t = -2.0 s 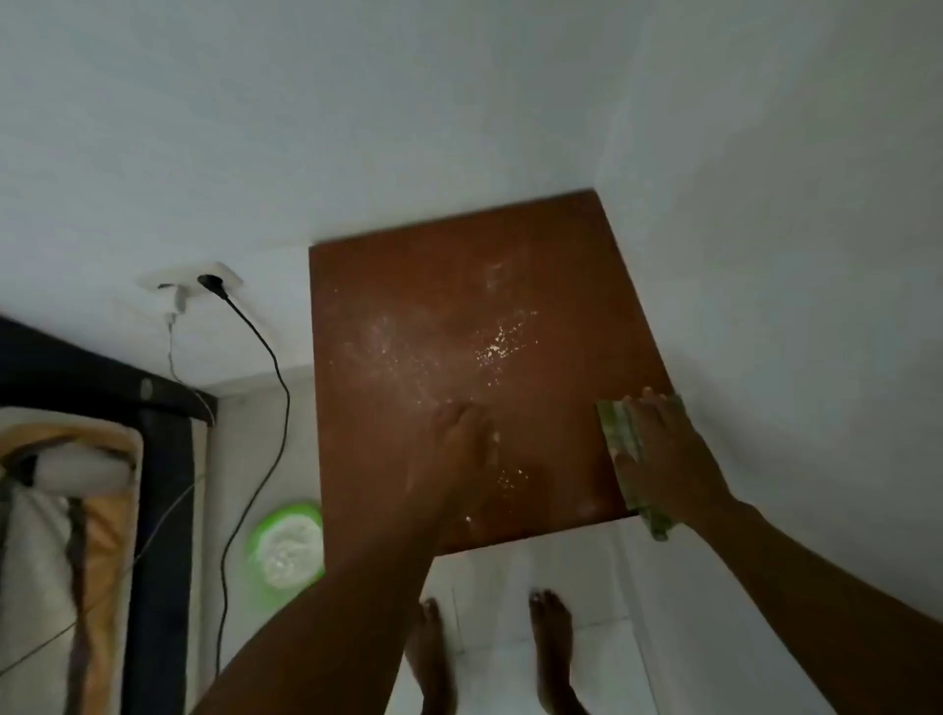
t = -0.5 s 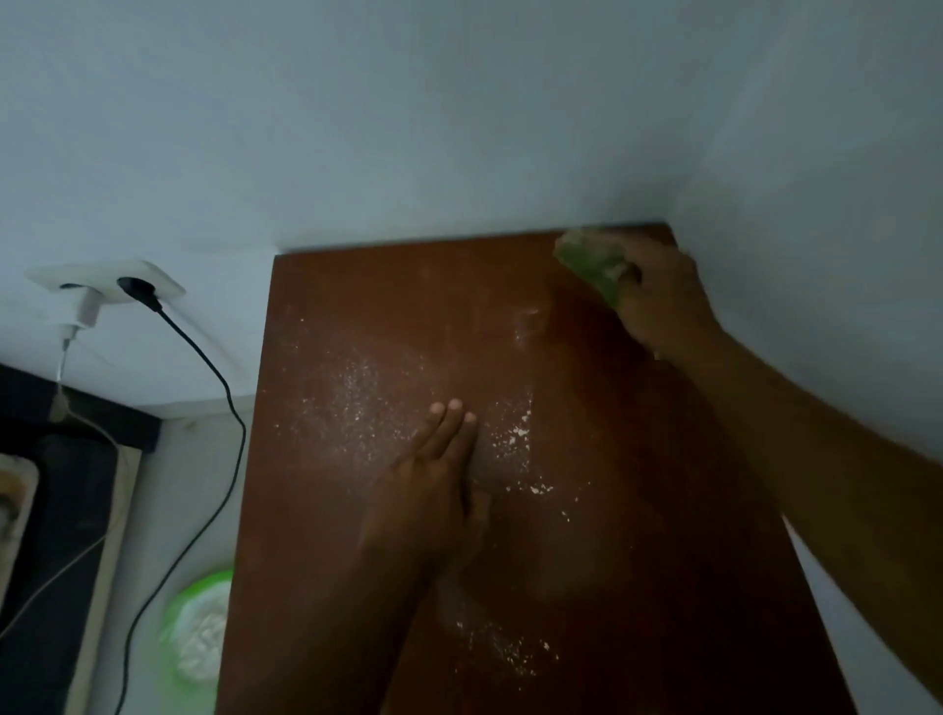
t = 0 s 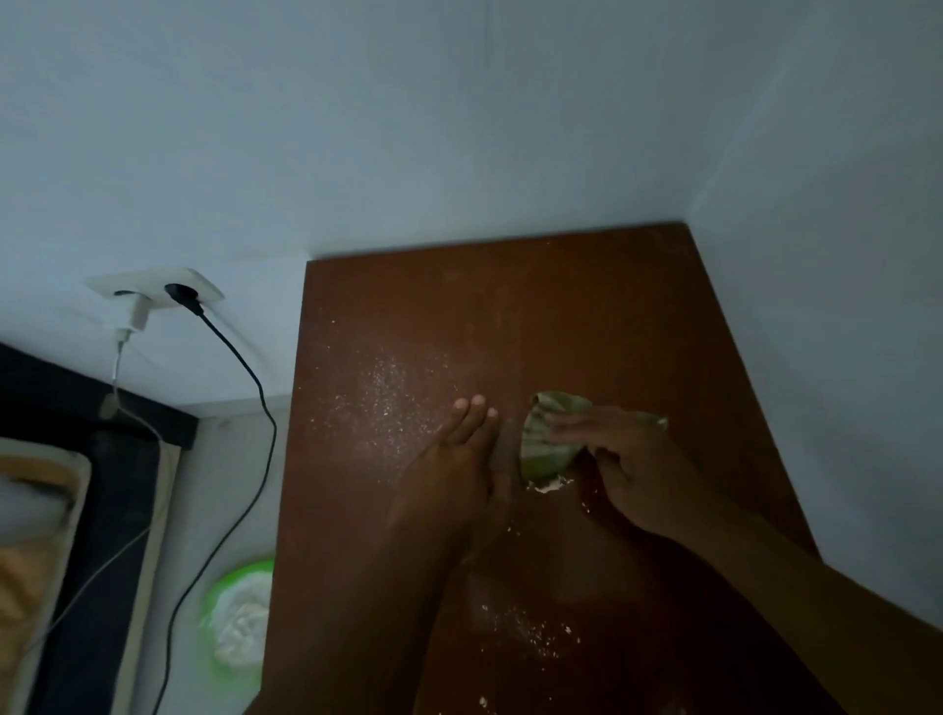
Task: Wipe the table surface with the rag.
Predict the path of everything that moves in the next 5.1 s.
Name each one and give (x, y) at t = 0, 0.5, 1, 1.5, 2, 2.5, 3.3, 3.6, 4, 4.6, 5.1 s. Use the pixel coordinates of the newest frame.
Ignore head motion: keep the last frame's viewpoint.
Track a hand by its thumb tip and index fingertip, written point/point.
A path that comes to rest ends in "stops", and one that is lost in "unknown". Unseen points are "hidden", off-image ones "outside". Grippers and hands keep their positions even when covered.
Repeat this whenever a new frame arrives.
green striped rag: (554, 436) (557, 414) (642, 473) (597, 482) (514, 465) (499, 405) (466, 401) (471, 255) (447, 436) (427, 408) (354, 421)
left hand: (503, 459)/(497, 397) (498, 459)/(494, 398) (511, 471)/(492, 401) (497, 477)/(486, 409) (435, 521)/(424, 449) (432, 518)/(423, 447) (431, 522)/(421, 445) (429, 532)/(420, 452) (425, 523)/(417, 441) (340, 562)/(329, 495) (338, 575)/(325, 494)
right hand: (597, 449)/(546, 425) (603, 436)/(556, 412) (672, 517)/(637, 473) (634, 504)/(615, 462) (550, 493)/(514, 463) (534, 420)/(509, 387) (504, 409)/(463, 396) (495, 264)/(472, 242) (489, 444)/(447, 436) (457, 400)/(424, 386) (390, 422)/(350, 420)

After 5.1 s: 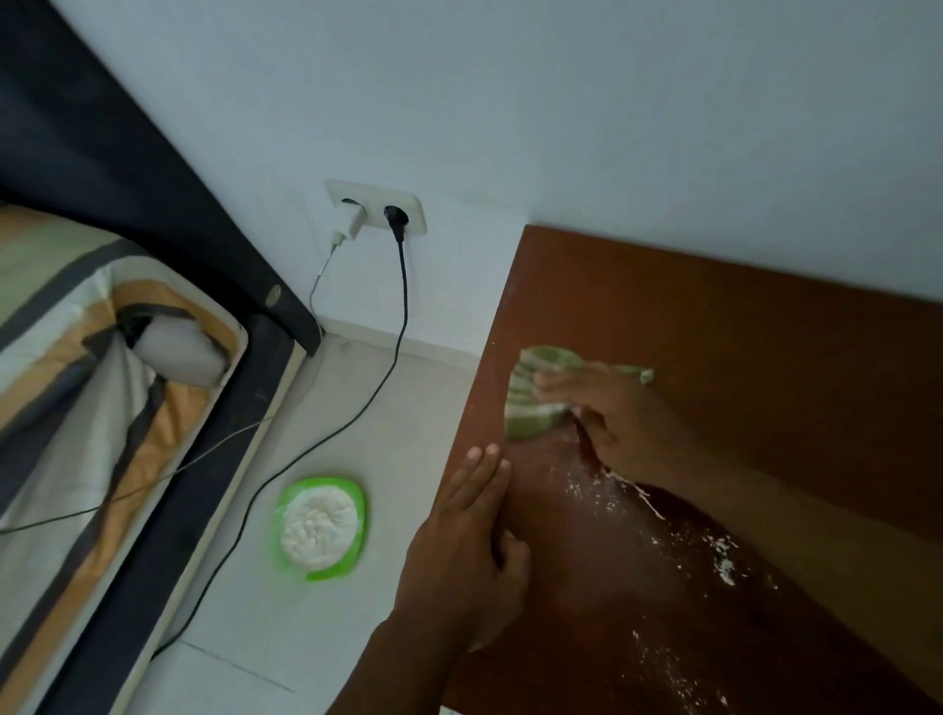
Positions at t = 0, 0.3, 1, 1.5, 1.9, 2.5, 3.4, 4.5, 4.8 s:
green striped rag: (544, 392) (571, 320) (537, 461) (605, 333) (623, 494) (598, 493) (821, 329) (720, 438) (837, 462)
left hand: (517, 536)/(512, 452) (513, 537)/(511, 451) (487, 582)/(485, 494) (502, 584)/(489, 493) (508, 583)/(489, 488) (504, 586)/(487, 495) (538, 507)/(520, 441) (553, 512)/(521, 439) (551, 513)/(518, 440)
right hand: (580, 407)/(540, 390) (600, 321)/(565, 291) (580, 474)/(528, 463) (637, 358)/(608, 328) (664, 517)/(637, 477) (634, 533)/(619, 492) (836, 366)/(839, 333) (745, 491)/(719, 445) (863, 496)/(866, 453)

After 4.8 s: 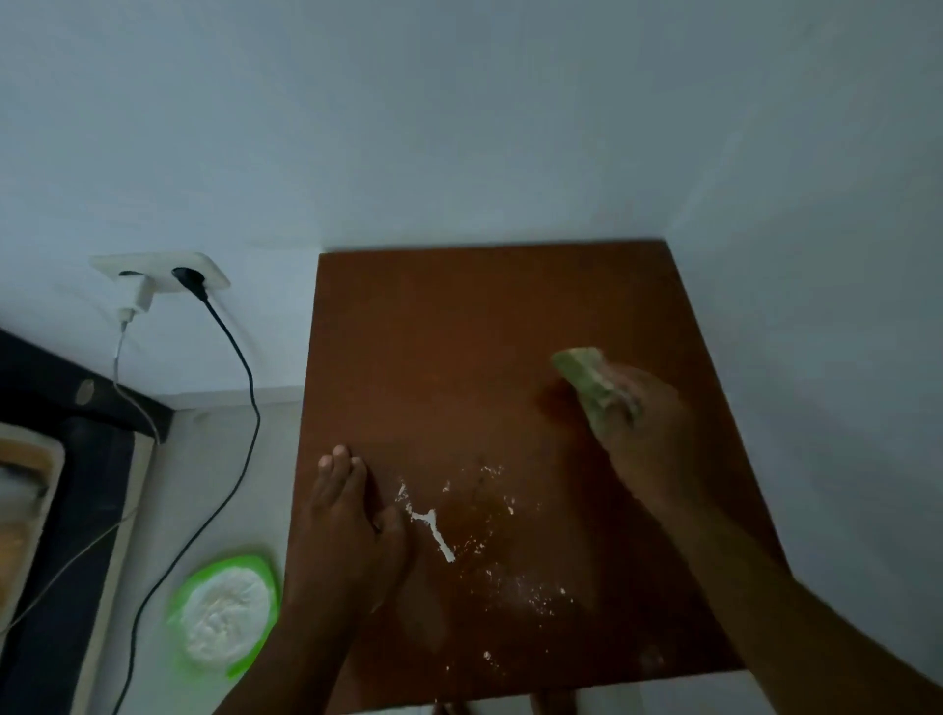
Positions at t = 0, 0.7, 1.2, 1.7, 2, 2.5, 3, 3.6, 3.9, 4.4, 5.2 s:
green striped rag: (589, 382) (558, 379) (534, 386) (506, 445) (628, 453) (548, 504) (619, 567) (593, 510) (468, 493) (448, 431) (291, 457)
left hand: (390, 505)/(355, 452) (378, 518)/(352, 450) (373, 523)/(352, 453) (386, 518)/(353, 453) (378, 526)/(353, 455) (371, 563)/(345, 490) (367, 669)/(342, 574) (338, 682)/(333, 576) (321, 689)/(327, 584) (296, 711)/(308, 609) outside/(290, 625)
right hand: (609, 401)/(604, 368) (569, 387)/(567, 358) (554, 394)/(551, 377) (531, 482)/(503, 448) (635, 468)/(639, 436) (558, 523)/(556, 485) (611, 616)/(617, 568) (600, 517)/(610, 485) (479, 532)/(473, 492) (460, 451)/(457, 415) (328, 463)/(291, 455)

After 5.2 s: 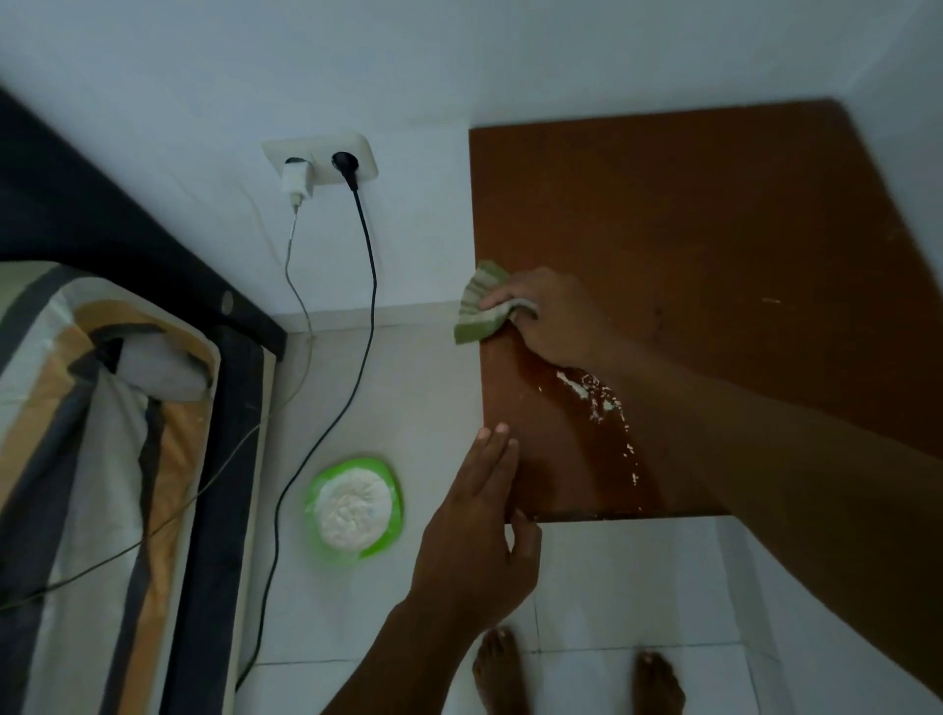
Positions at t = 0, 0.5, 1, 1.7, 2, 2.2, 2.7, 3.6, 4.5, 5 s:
green striped rag: (485, 305) (680, 263) (579, 413) (678, 341) (583, 434) (678, 356) (573, 424) (691, 389) (554, 272) (543, 510)
left hand: (523, 512)/(518, 434) (527, 499)/(520, 433) (538, 487)/(528, 418) (562, 473)/(531, 426) (554, 477)/(532, 420) (550, 487)/(531, 420) (506, 518)/(509, 442) (507, 513)/(513, 439) (496, 552)/(498, 471) (490, 559)/(492, 464)
right hand: (519, 311)/(485, 303) (687, 256)/(669, 230) (610, 423)/(583, 404) (707, 375)/(683, 343) (616, 462)/(584, 433) (687, 366)/(677, 325) (617, 440)/(574, 423) (708, 386)/(696, 358) (570, 292)/(553, 257) (584, 538)/(535, 523)

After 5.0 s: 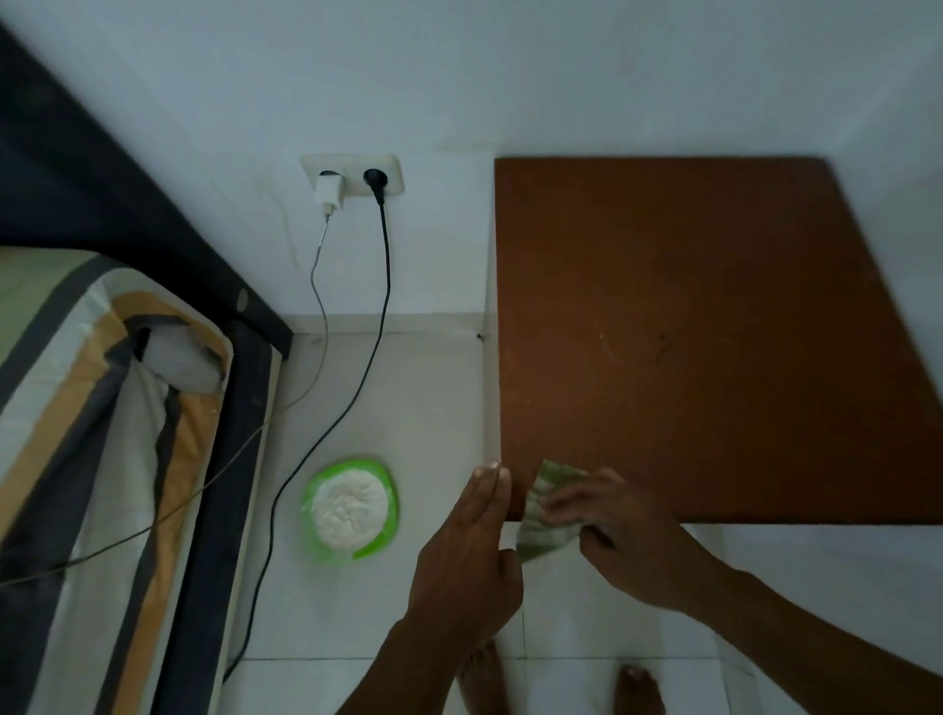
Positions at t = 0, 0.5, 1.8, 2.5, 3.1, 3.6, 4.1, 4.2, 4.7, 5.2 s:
green striped rag: (551, 507) (640, 264) (510, 337) (601, 198) (588, 411) (710, 267) (685, 530) (746, 468) (715, 502) (815, 421)
left hand: (502, 549)/(507, 463) (504, 519)/(509, 442) (487, 511)/(509, 437) (524, 473)/(522, 420) (527, 495)/(520, 432) (601, 476)/(566, 403) (637, 483)/(577, 401) stops
right hand: (587, 534)/(544, 518) (639, 257)/(632, 238) (544, 362)/(507, 344) (623, 209)/(599, 182) (636, 442)/(587, 421) (729, 295)/(712, 263) (736, 563)/(682, 528) (793, 494)/(760, 456) (740, 559)/(702, 513) (833, 465)/(809, 428)

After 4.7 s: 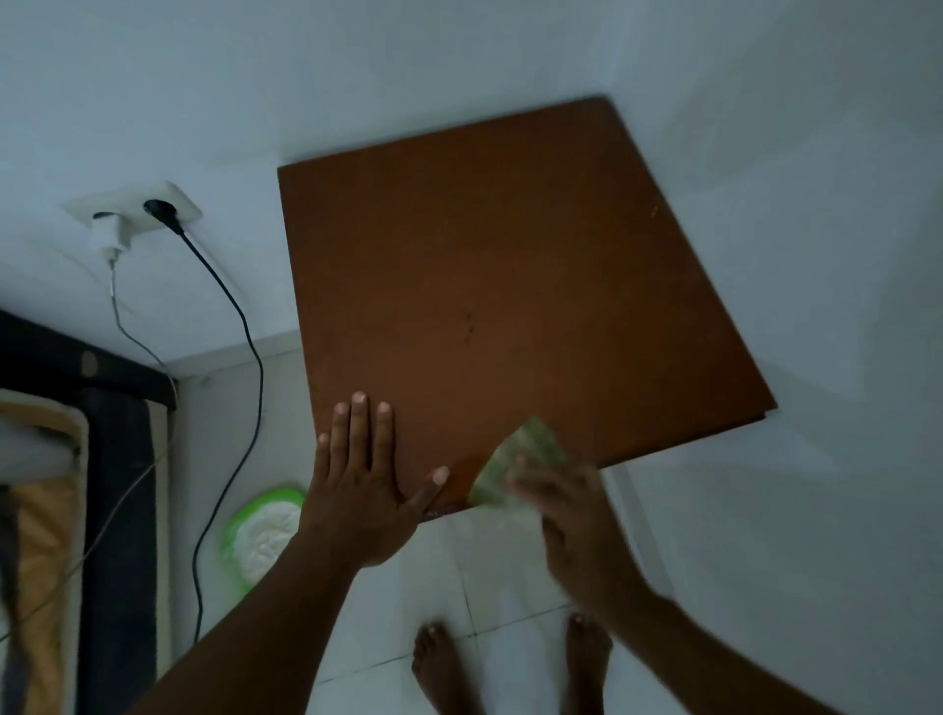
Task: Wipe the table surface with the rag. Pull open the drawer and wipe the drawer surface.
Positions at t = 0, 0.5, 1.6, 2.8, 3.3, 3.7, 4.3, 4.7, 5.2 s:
green striped rag: (520, 466) (603, 363) (745, 513) (641, 640) (595, 570) (563, 560) (540, 595) (540, 593) (539, 578)
left hand: (437, 472)/(374, 400) (436, 476)/(377, 404) (557, 471)/(503, 378) (554, 510)/(507, 379) (545, 509)/(517, 387) (514, 556)/(499, 462) (452, 569)/(420, 532) (468, 569)/(423, 521) (478, 577)/(429, 517)
right hand: (549, 513)/(506, 481) (624, 401)/(599, 371) (746, 483)/(729, 471) (690, 627)/(649, 581) (630, 563)/(608, 541) (591, 562)/(574, 535) (565, 599)/(549, 567) (563, 596)/(549, 563) (560, 583)/(550, 547)

